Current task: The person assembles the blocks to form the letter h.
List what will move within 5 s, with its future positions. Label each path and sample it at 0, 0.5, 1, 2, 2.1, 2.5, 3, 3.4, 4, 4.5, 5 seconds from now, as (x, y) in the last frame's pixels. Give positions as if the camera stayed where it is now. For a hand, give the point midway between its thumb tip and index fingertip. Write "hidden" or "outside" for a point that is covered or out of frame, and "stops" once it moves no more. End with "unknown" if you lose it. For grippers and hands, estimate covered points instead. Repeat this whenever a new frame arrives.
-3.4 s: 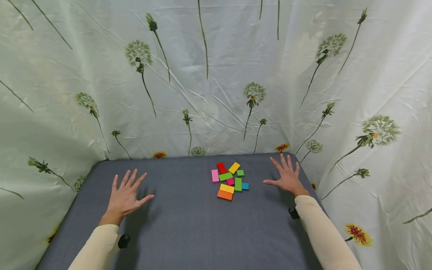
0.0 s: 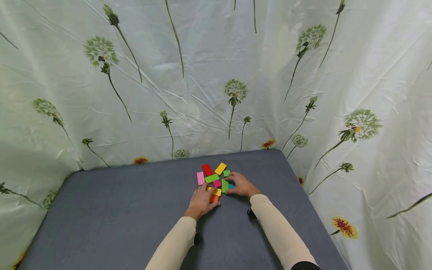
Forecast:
orange rectangular block: (214, 199) (214, 199) (214, 199) (213, 200) (213, 200) (212, 202) (198, 203) (183, 201) (159, 204) (149, 205) (141, 210)
left hand: (216, 198) (214, 200) (214, 201) (213, 202) (213, 202) (211, 205) (197, 207) (182, 205) (156, 206) (146, 207) (138, 214)

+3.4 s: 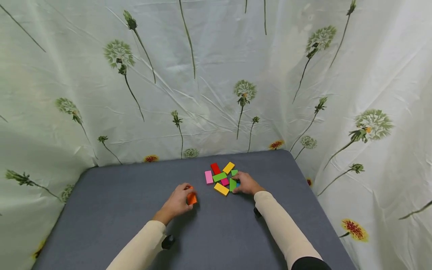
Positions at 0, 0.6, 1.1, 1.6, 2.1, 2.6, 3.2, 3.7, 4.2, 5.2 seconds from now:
orange rectangular block: (192, 198) (168, 200) (159, 201) (152, 206) (164, 215) (168, 220) stops
left hand: (192, 202) (166, 202) (156, 203) (149, 209) (161, 217) (166, 223) stops

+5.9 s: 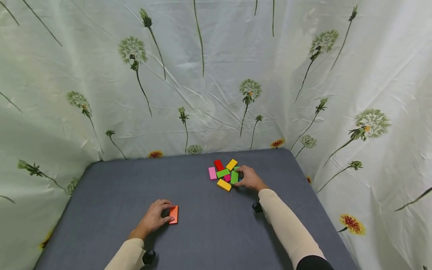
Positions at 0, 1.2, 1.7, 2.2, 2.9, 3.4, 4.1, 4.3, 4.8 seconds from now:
green rectangular block: (234, 177) (184, 186) (175, 193) (174, 197) stops
right hand: (232, 179) (181, 187) (172, 195) (170, 198) (171, 198) (173, 196) (211, 186) (215, 188) (217, 190)

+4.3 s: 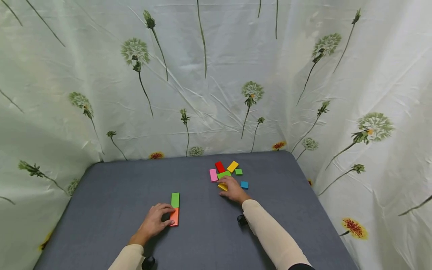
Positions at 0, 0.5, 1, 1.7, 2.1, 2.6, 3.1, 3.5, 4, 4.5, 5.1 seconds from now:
yellow rectangular block: (223, 187) (223, 189) (222, 191) (222, 191) (222, 191) (221, 189) (210, 185) (197, 181) (186, 180) (179, 182) (175, 185)
right hand: (216, 190) (219, 192) (219, 193) (219, 193) (220, 193) (220, 191) (208, 186) (195, 182) (184, 182) (177, 183) (173, 187)

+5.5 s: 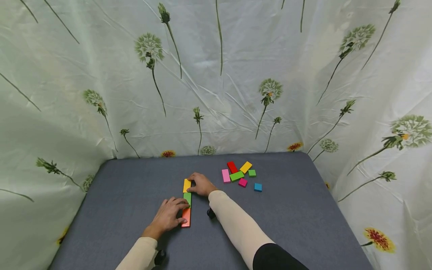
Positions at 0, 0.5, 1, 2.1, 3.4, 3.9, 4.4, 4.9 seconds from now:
light pink rectangular block: (226, 175) (226, 175) (226, 175) (226, 176) (226, 178) (225, 178) (219, 175) (197, 168)
right hand: (184, 186) (184, 186) (185, 184) (224, 177) (224, 179) (224, 180) (217, 176) (195, 169)

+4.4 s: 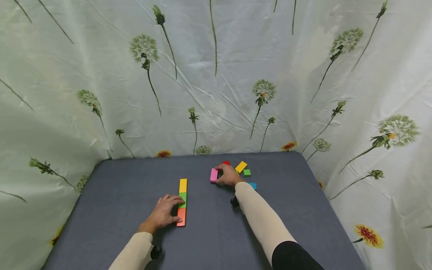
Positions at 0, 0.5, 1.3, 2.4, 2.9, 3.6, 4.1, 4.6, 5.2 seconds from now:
light pink rectangular block: (214, 175) (193, 168) (183, 171) stops
right hand: (212, 175) (191, 169) (181, 173) (180, 173) (186, 172) (225, 177) (229, 177) stops

